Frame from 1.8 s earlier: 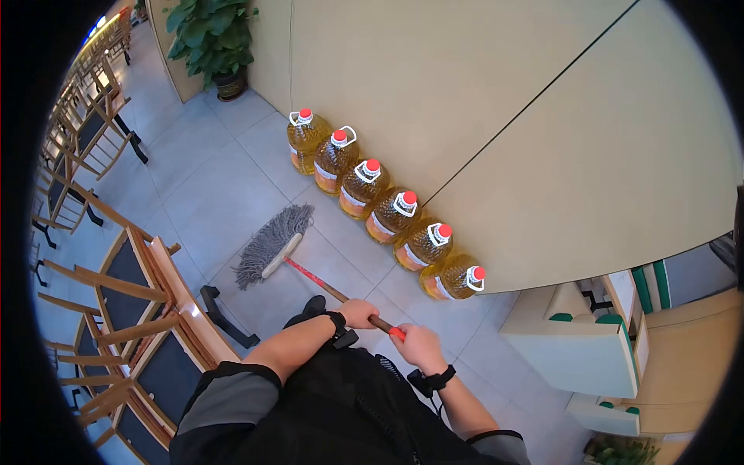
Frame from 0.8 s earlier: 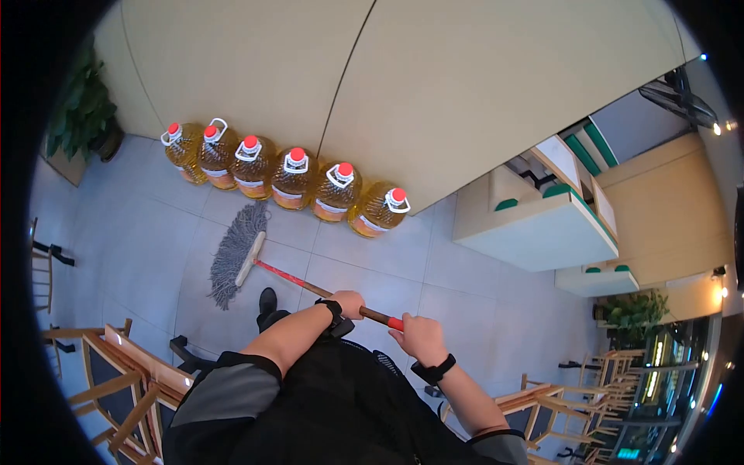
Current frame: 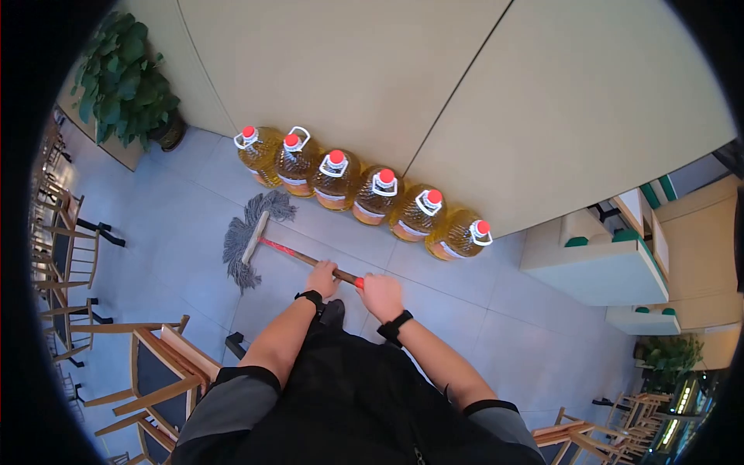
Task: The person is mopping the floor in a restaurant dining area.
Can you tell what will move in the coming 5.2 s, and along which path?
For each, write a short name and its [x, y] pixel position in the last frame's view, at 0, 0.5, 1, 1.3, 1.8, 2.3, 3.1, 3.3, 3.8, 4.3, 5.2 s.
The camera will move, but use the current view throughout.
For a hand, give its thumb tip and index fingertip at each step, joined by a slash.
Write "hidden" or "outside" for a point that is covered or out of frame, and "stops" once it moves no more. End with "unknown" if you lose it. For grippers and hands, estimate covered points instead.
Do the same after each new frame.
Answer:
grey string mop with red and wooden handle: [256, 237] [274, 246] [428, 301] [498, 335] [483, 342] [399, 336] [399, 339] [400, 340] [401, 341] [399, 344] [335, 316]
left hand: [341, 281]/[336, 272] [358, 290]/[362, 283] [491, 353]/[491, 349] [529, 369]/[530, 367] [517, 362]/[507, 358] [470, 346]/[461, 345] [462, 346]/[460, 343] [464, 347]/[462, 343] [461, 351]/[462, 346] [426, 352]/[422, 350] [408, 358]/[403, 352]
right hand: [356, 289]/[369, 286] [392, 309]/[403, 306] [534, 364]/[540, 361] [575, 384]/[577, 385] [558, 380]/[559, 385] [511, 348]/[512, 352] [503, 352]/[504, 356] [504, 353]/[507, 357] [507, 363]/[509, 365] [480, 391]/[487, 398] [479, 407]/[482, 408]

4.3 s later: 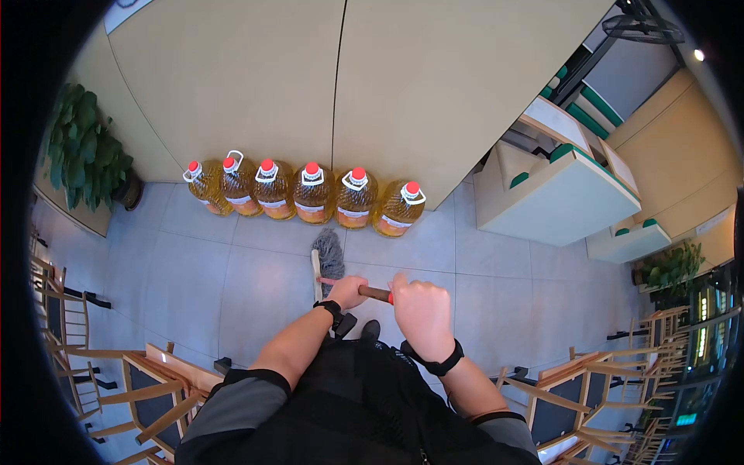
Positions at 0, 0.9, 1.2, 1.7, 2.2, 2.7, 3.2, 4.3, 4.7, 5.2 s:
grey string mop with red and wooden handle: [320, 277] [263, 265] [279, 285] [282, 278] [267, 274] [254, 270] [212, 262] [266, 281] [270, 283] [218, 283]
left hand: [366, 296]/[363, 295] [355, 309]/[349, 306] [375, 329]/[361, 322] [355, 316]/[349, 311] [347, 305]/[338, 303] [366, 318]/[362, 315] [310, 296]/[307, 294] [382, 303]/[370, 300] [393, 310]/[385, 306] [326, 288]/[321, 285]
right hand: [394, 288]/[406, 296] [420, 322]/[426, 326] [388, 322]/[395, 320] [358, 314]/[370, 308] [340, 304]/[347, 302] [388, 312]/[390, 313] [318, 294]/[321, 295] [405, 301]/[405, 292] [419, 306]/[414, 296] [338, 283]/[338, 275]

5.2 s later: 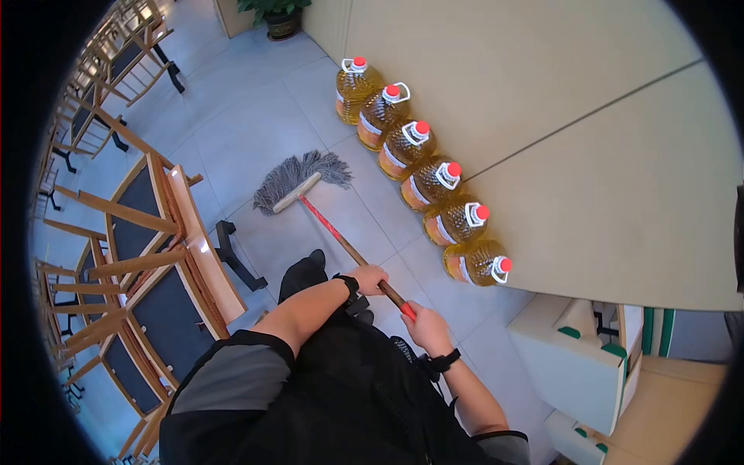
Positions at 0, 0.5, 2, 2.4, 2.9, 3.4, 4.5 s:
grey string mop with red and wooden handle: [298, 193] [263, 156] [303, 202] [289, 186] [320, 229] [435, 332] [368, 281]
left hand: [379, 289]/[378, 282] [331, 239]/[332, 232] [378, 303]/[376, 293] [354, 270]/[356, 265] [387, 291]/[375, 289] [481, 387]/[483, 379] [436, 344]/[434, 336]
right hand: [401, 313]/[406, 305] [343, 262]/[349, 250] [405, 325]/[410, 319] [378, 295]/[384, 288] [409, 330]/[402, 318] [527, 416]/[525, 410] [485, 373]/[481, 369]

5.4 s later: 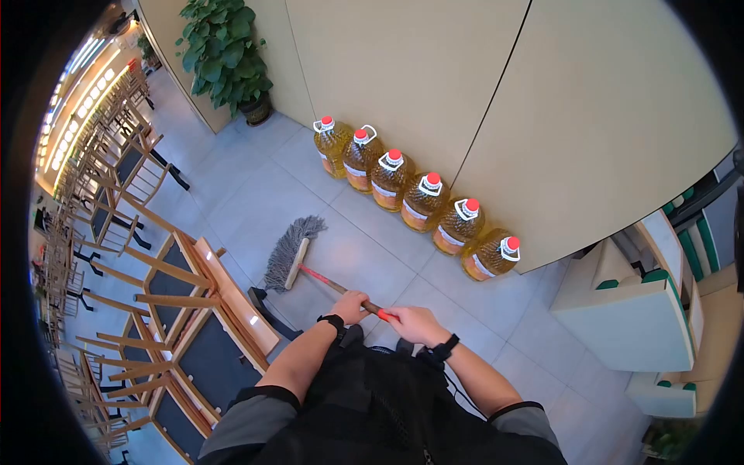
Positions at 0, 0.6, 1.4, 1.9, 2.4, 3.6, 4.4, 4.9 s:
grey string mop with red and wooden handle: [296, 264] [343, 298] [269, 283] [278, 292] [333, 319] [277, 336] [362, 393] [388, 457]
left hand: [371, 311]/[369, 301] [439, 343]/[441, 336] [347, 309]/[342, 303] [354, 323]/[352, 314] [395, 341]/[391, 333] [343, 308]/[339, 308] [381, 324]/[379, 328] [386, 396]/[381, 396]
right hand: [393, 319]/[389, 315] [489, 346]/[491, 344] [361, 309]/[369, 306] [381, 333]/[385, 330] [434, 356]/[440, 352] [312, 336]/[312, 339] [394, 360]/[399, 358] [416, 458]/[419, 454]

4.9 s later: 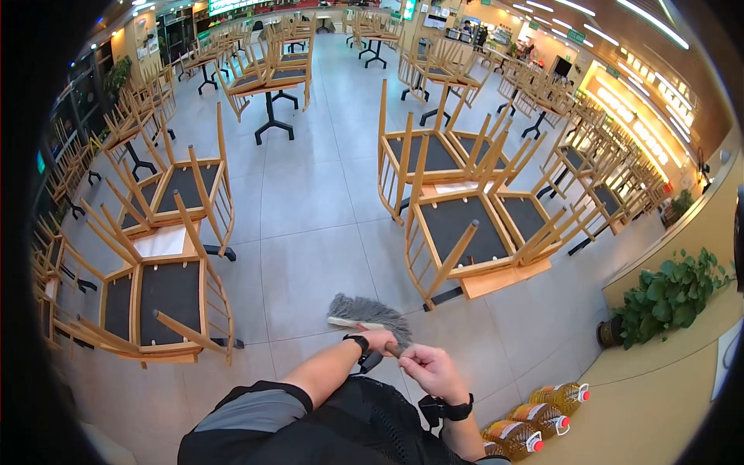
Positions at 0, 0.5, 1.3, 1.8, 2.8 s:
grey string mop with red and wooden handle: [357, 323] [261, 293] [243, 283] [265, 259] [220, 239]
left hand: [388, 355]/[389, 352] [318, 327]/[318, 323] [340, 306]/[335, 304] [334, 289]/[330, 289] [284, 233]/[283, 231]
right hand: [403, 360]/[404, 365] [313, 329]/[307, 321] [344, 293]/[351, 289] [348, 267]/[354, 266] [289, 204]/[293, 202]

